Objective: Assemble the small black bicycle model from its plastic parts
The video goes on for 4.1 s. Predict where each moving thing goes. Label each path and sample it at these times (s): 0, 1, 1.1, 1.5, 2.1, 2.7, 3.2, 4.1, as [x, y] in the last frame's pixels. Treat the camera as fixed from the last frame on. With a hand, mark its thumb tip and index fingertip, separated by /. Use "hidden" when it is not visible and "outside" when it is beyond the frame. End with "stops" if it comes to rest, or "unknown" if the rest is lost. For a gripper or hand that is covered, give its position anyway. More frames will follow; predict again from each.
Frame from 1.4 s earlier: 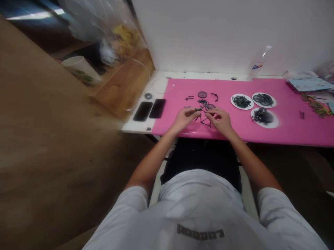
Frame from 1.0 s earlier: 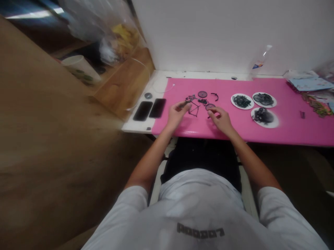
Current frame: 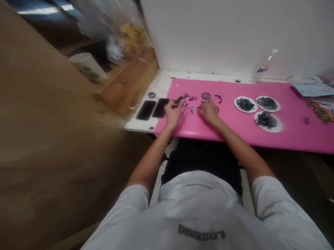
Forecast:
black model bicycle frame: [182, 103] [195, 102] [197, 103] [207, 108] [211, 113] stops
left hand: [184, 99]/[183, 98] [199, 103]/[197, 102] [202, 104]/[201, 102] [213, 112]/[214, 109] [218, 116]/[215, 113] [219, 116]/[217, 113] stops
right hand: [198, 109]/[197, 109] [212, 104]/[211, 105] [215, 105]/[214, 106] [218, 109]/[216, 110] [218, 113]/[216, 113] stops

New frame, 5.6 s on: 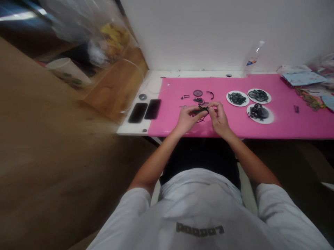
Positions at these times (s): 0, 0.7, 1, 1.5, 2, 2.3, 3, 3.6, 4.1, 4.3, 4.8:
black model bicycle frame: [202, 110] [202, 111] [202, 111] [201, 111] [201, 111] [201, 110] [201, 111] [201, 111] [195, 109] [193, 110] [193, 110]
left hand: [208, 112]/[207, 109] [209, 113]/[208, 109] [209, 113]/[208, 109] [208, 113]/[207, 108] [208, 113]/[207, 109] [207, 113]/[207, 108] [207, 113]/[206, 109] [207, 113]/[207, 109] [204, 109]/[202, 106] [200, 106]/[198, 105] [198, 105]/[198, 105]
right hand: [210, 108]/[208, 108] [210, 109]/[208, 109] [211, 109]/[208, 109] [209, 109]/[208, 108] [209, 109]/[208, 109] [208, 110]/[207, 109] [206, 110]/[205, 110] [207, 110]/[206, 110] [215, 102]/[211, 104] [211, 108]/[208, 106] [209, 114]/[207, 115]

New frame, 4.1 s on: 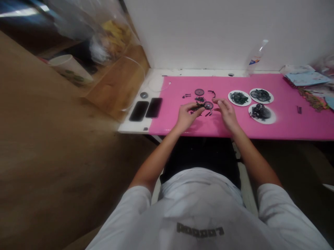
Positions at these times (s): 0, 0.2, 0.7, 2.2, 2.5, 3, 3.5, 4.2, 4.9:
black model bicycle frame: [197, 108] [195, 109] [194, 109] [202, 115] [203, 116] [202, 115] [203, 116] stops
small black screwdriver: [207, 114] [207, 114] [208, 114] [220, 103] [219, 103] [220, 102] [219, 103] stops
left hand: [206, 109]/[204, 105] [202, 105]/[200, 104] [200, 105]/[200, 104] [209, 114]/[207, 112] [209, 115]/[208, 112] [209, 114]/[208, 113] [209, 114]/[208, 114] stops
right hand: [217, 101]/[213, 103] [213, 107]/[210, 106] [210, 113]/[208, 114] [217, 105]/[221, 102] [216, 105]/[220, 102] [215, 104]/[220, 99] [220, 101]/[221, 97] stops

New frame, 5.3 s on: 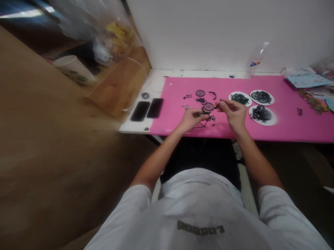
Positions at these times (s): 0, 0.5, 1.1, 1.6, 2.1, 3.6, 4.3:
black model bicycle frame: [203, 118] [204, 119] [204, 116] [206, 115] [199, 111] stops
small black screwdriver: [218, 106] [220, 106] [219, 106] [220, 108] [211, 111] [206, 115] [208, 116]
left hand: [211, 117]/[209, 115] [212, 117]/[210, 116] [210, 116]/[209, 115] [212, 116]/[211, 113] [201, 110]/[204, 107] [195, 109]/[200, 110] [196, 110]/[202, 111]
right hand: [220, 102]/[219, 100] [219, 103]/[222, 103] [218, 104]/[220, 101] [219, 104]/[225, 105] [209, 114]/[210, 111] [203, 115]/[203, 115] [207, 110]/[205, 120]

